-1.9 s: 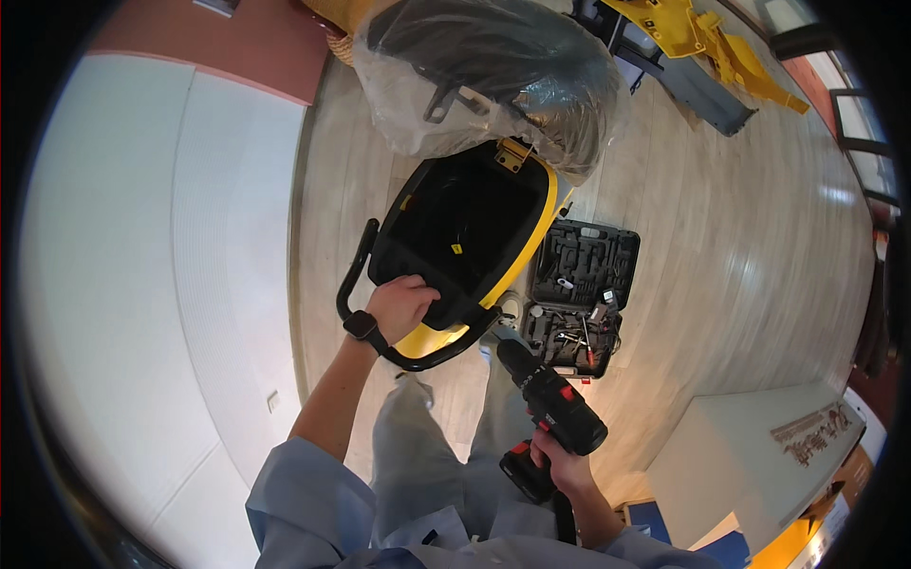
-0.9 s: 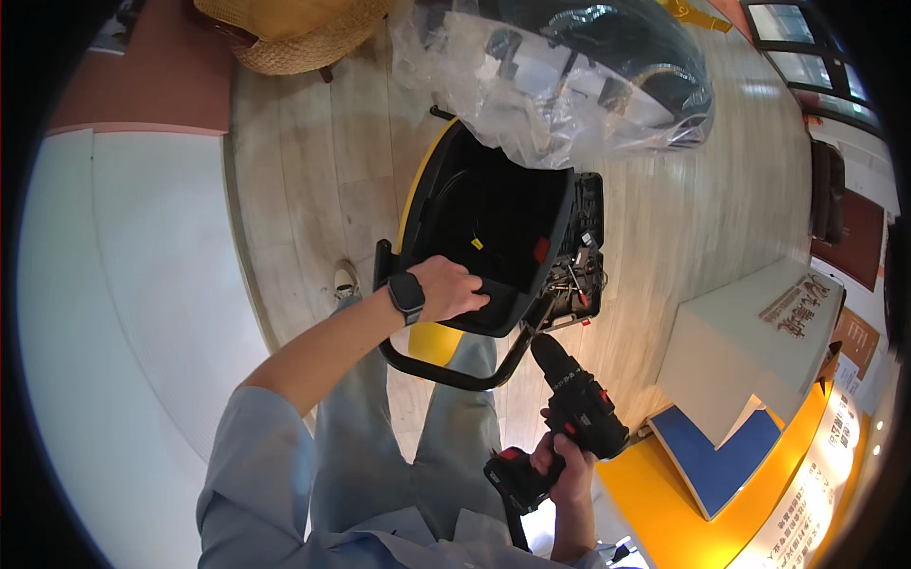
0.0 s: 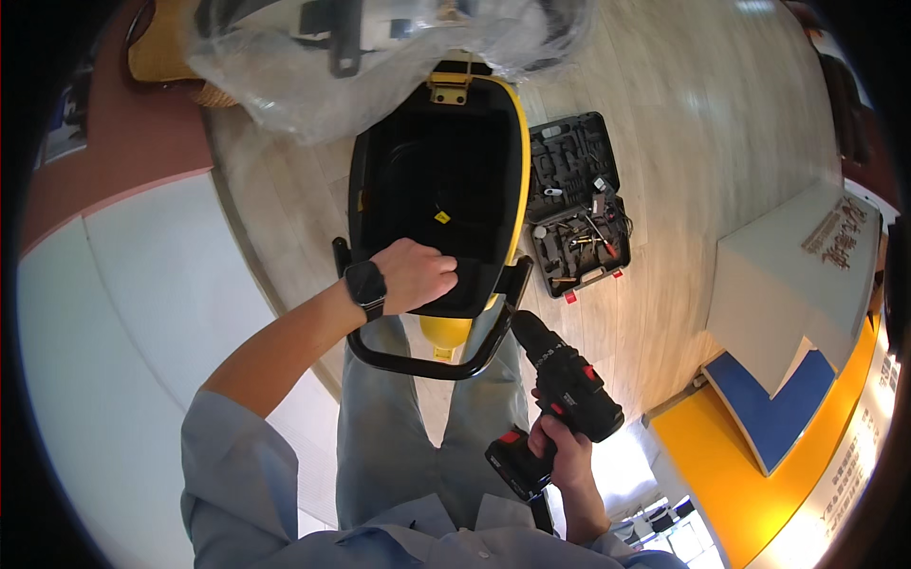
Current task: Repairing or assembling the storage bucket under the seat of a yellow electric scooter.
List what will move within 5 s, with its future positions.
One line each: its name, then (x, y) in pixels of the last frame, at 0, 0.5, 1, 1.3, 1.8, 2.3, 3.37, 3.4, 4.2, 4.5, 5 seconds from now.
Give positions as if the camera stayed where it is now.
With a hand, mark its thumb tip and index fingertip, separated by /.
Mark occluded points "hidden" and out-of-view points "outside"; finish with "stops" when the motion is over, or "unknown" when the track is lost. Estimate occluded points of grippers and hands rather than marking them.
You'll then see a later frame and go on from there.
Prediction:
left hand: (437, 279)/(437, 279) (429, 285)/(433, 277) (423, 279)/(420, 276) (418, 276)/(419, 273) (428, 273)/(426, 269) (432, 276)/(429, 274) (436, 279)/(437, 277) (437, 278)/(437, 276) (442, 279)/(449, 273) (435, 282)/(444, 275) (435, 281)/(438, 277)
right hand: (544, 419)/(537, 393) (542, 418)/(536, 393) (534, 419)/(532, 406) (539, 418)/(540, 412) (541, 421)/(538, 400) (547, 419)/(541, 395) (547, 417)/(538, 391) stops

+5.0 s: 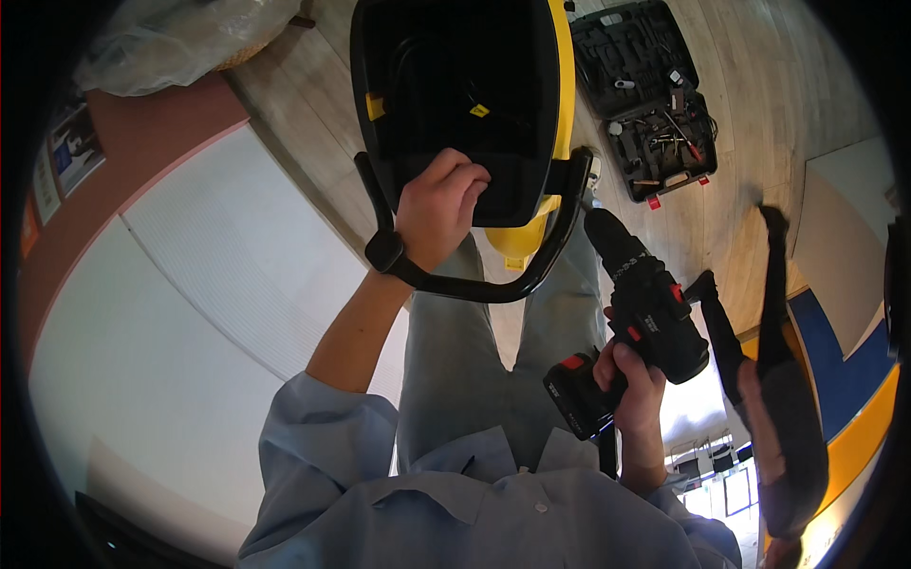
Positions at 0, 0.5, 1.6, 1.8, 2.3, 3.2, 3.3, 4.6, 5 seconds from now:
black and red cordless drill: (656, 314) (656, 315) (651, 322) (640, 322) (613, 298) (596, 294) (591, 293) (575, 250) (572, 245)
left hand: (480, 184)/(483, 179) (481, 183)/(483, 178) (483, 183)/(469, 164) (491, 225)/(483, 199) (530, 260)/(509, 209) (523, 258)/(507, 210) (523, 258)/(506, 209) (537, 259)/(518, 216) (537, 256)/(520, 216)
right hand: (619, 346)/(612, 311) (620, 344)/(611, 312) (608, 356)/(605, 315) (593, 362)/(596, 340) (580, 345)/(603, 309) (577, 350)/(594, 306) (576, 348)/(592, 303) (558, 314)/(583, 279) (554, 311)/(584, 278)

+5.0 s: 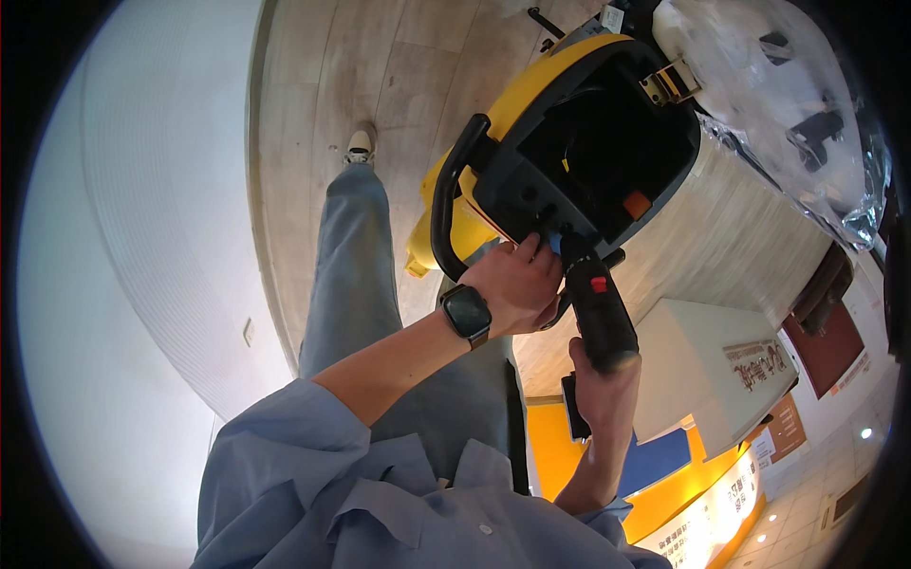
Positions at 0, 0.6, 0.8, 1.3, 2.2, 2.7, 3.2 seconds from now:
black and red cordless drill: (601, 304) (616, 301) (610, 304) (613, 298) (620, 295) (608, 296) (612, 292)
right hand: (572, 342)/(589, 327) (586, 341)/(598, 331) stops

